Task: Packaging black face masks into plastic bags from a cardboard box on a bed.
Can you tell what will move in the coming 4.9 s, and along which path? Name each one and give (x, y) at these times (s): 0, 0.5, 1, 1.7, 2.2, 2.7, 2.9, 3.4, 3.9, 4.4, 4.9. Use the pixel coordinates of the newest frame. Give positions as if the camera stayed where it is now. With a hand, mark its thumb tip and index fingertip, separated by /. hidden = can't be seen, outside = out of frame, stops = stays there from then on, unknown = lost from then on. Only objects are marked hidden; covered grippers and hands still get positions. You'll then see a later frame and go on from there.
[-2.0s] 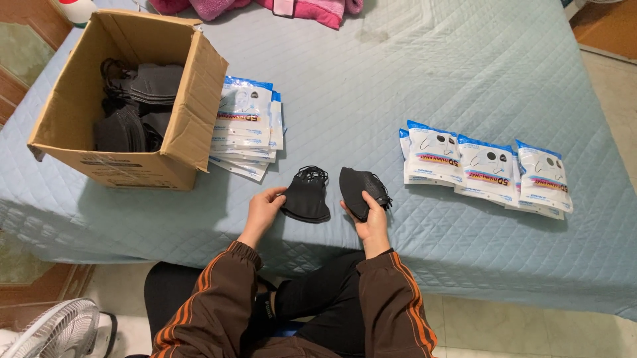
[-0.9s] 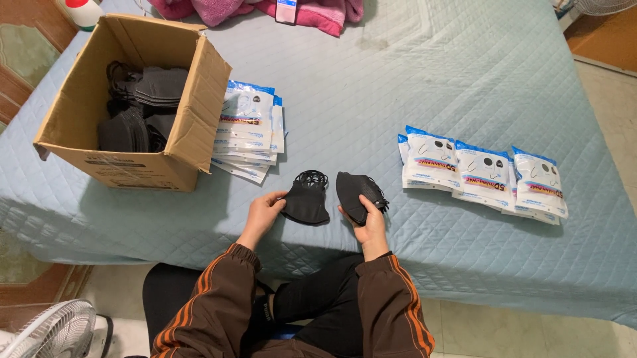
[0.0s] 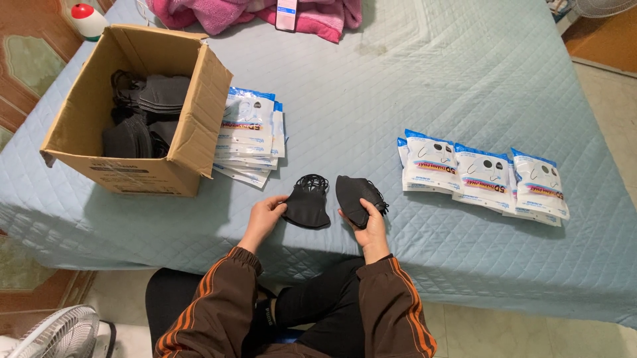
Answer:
bunch of black face masks: (358, 200) (353, 200) (338, 205) (353, 205) (361, 202) (359, 201) (357, 201) (343, 203) (339, 206) (344, 205) (357, 201)
black face mask: hidden hidden (334, 206) (328, 208) (309, 197) (307, 204) (307, 204) (306, 200) (306, 200) (306, 200) hidden
black face mask: hidden hidden hidden hidden hidden hidden hidden hidden (336, 207) (331, 209) (303, 197)
left hand: (285, 208)/(288, 199) (286, 209)/(288, 199) (312, 203)/(304, 185) (301, 209)/(304, 202) (288, 200)/(289, 192) (285, 207)/(285, 200) (284, 208)/(284, 201) (298, 202)/(287, 184) (321, 211)/(313, 188) (309, 207)/(310, 202) (283, 199)/(283, 194)
right hand: (360, 196)/(360, 198) (362, 193)/(356, 193) (344, 203)/(345, 195) (352, 200)/(353, 199) (363, 196)/(364, 198) (362, 196)/(363, 197) (359, 196)/(359, 196) (347, 201)/(348, 196) (340, 206)/(344, 200) (342, 204)/(342, 200) (360, 197)/(360, 198)

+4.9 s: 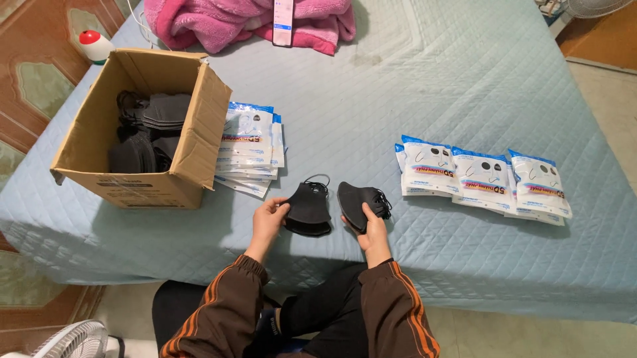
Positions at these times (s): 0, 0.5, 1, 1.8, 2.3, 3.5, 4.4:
bunch of black face masks: (361, 205) (360, 205) (362, 206) (349, 207) (349, 210) (344, 213) (349, 210)
left hand: (287, 207)/(287, 202) (288, 216)/(288, 210) (314, 229)/(303, 195) (319, 233)/(310, 198) (321, 232)/(312, 201) (316, 234)/(311, 209) (312, 237)/(310, 211)
right hand: (364, 201)/(364, 202) (362, 200)/(366, 204) (366, 200)/(369, 202) (355, 207)/(348, 204) (356, 209)/(349, 206) (349, 212)/(342, 208) (354, 208)/(354, 202)

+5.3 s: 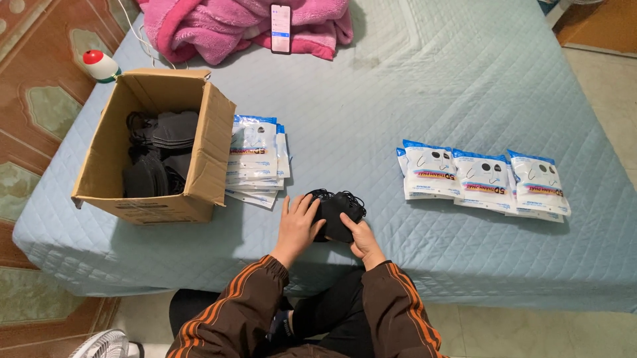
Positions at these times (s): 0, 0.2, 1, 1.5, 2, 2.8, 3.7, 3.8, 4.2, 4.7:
bunch of black face masks: (341, 216) (342, 215) (349, 211) (360, 207) (358, 209) (340, 215) (341, 214) stops
black face mask: hidden (340, 217) (330, 212) (318, 215) stops
left hand: (325, 218)/(319, 198) (323, 219)/(319, 202) (310, 216)/(310, 210) (296, 221)/(295, 214) (298, 225)/(299, 215) (320, 240)/(304, 201) (321, 238)/(306, 200) (321, 238)/(306, 200) (320, 238)/(306, 200) (324, 224)/(305, 191)
right hand: (341, 214)/(339, 209) (342, 214)/(340, 209) (348, 206)/(345, 205) (367, 202)/(366, 207) (363, 203)/(360, 205) (348, 210)/(342, 206) (350, 210)/(345, 202) stops

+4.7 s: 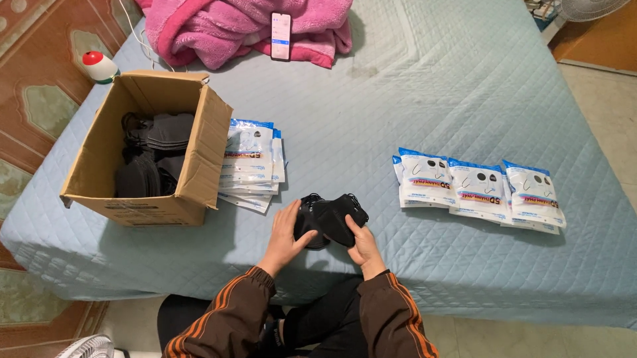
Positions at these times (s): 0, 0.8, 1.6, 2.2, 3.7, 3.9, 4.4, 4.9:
bunch of black face masks: (337, 219) (339, 220) (353, 217) (354, 216) (351, 216) (351, 216) (345, 217) (339, 218)
black face mask: (335, 220) (334, 222) (309, 199) (306, 221) stops
left hand: (317, 232)/(300, 199) (311, 228)/(312, 220) (284, 203)/(285, 192) (286, 228)/(287, 219) (285, 228)/(288, 220) (285, 228)/(289, 220) (286, 229)/(287, 218) (296, 220)/(294, 206)
right hand: (347, 217)/(343, 209) (340, 219)/(338, 215) (358, 211)/(355, 211) (361, 209)/(358, 214) (359, 209)/(355, 210) (359, 209)/(354, 209) (356, 209)/(348, 210) (347, 212)/(343, 208)

